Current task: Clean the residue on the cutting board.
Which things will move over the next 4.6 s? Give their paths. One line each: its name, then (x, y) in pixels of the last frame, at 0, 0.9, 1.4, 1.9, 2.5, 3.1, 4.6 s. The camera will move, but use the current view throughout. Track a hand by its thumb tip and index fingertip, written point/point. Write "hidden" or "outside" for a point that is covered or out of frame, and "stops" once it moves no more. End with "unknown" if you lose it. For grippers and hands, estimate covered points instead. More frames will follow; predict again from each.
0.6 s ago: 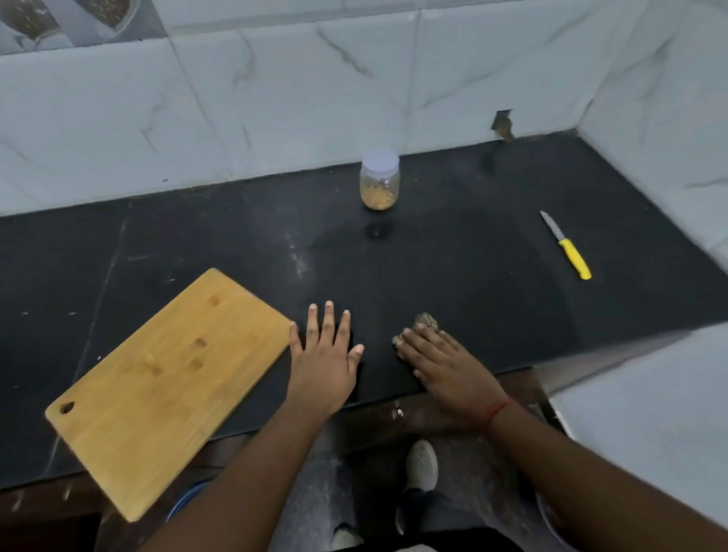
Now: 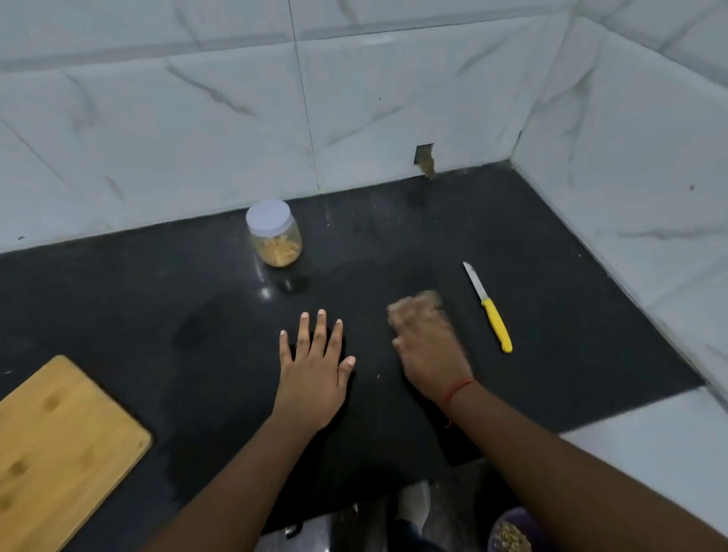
checkered cloth: (416, 304) (353, 196) (354, 196) (359, 210) stops
wooden cutting board: (51, 455) (51, 455) (51, 455) (37, 496) (71, 471) (319, 369) (343, 380)
small jar with white lid: (274, 234) (274, 234) (274, 234) (274, 234) (274, 234) (274, 234) (301, 247)
left hand: (349, 355)/(336, 319) (342, 301)/(321, 280) (303, 317)/(279, 296) (9, 499)/outside outside (210, 386)/(194, 367) (288, 272)/(277, 232)
right hand: (404, 337)/(398, 306) (355, 211)/(344, 192) (335, 224)/(338, 201) (96, 427)/(102, 385) (48, 424)/(66, 401) (373, 344)/(376, 334) (321, 261)/(316, 225)

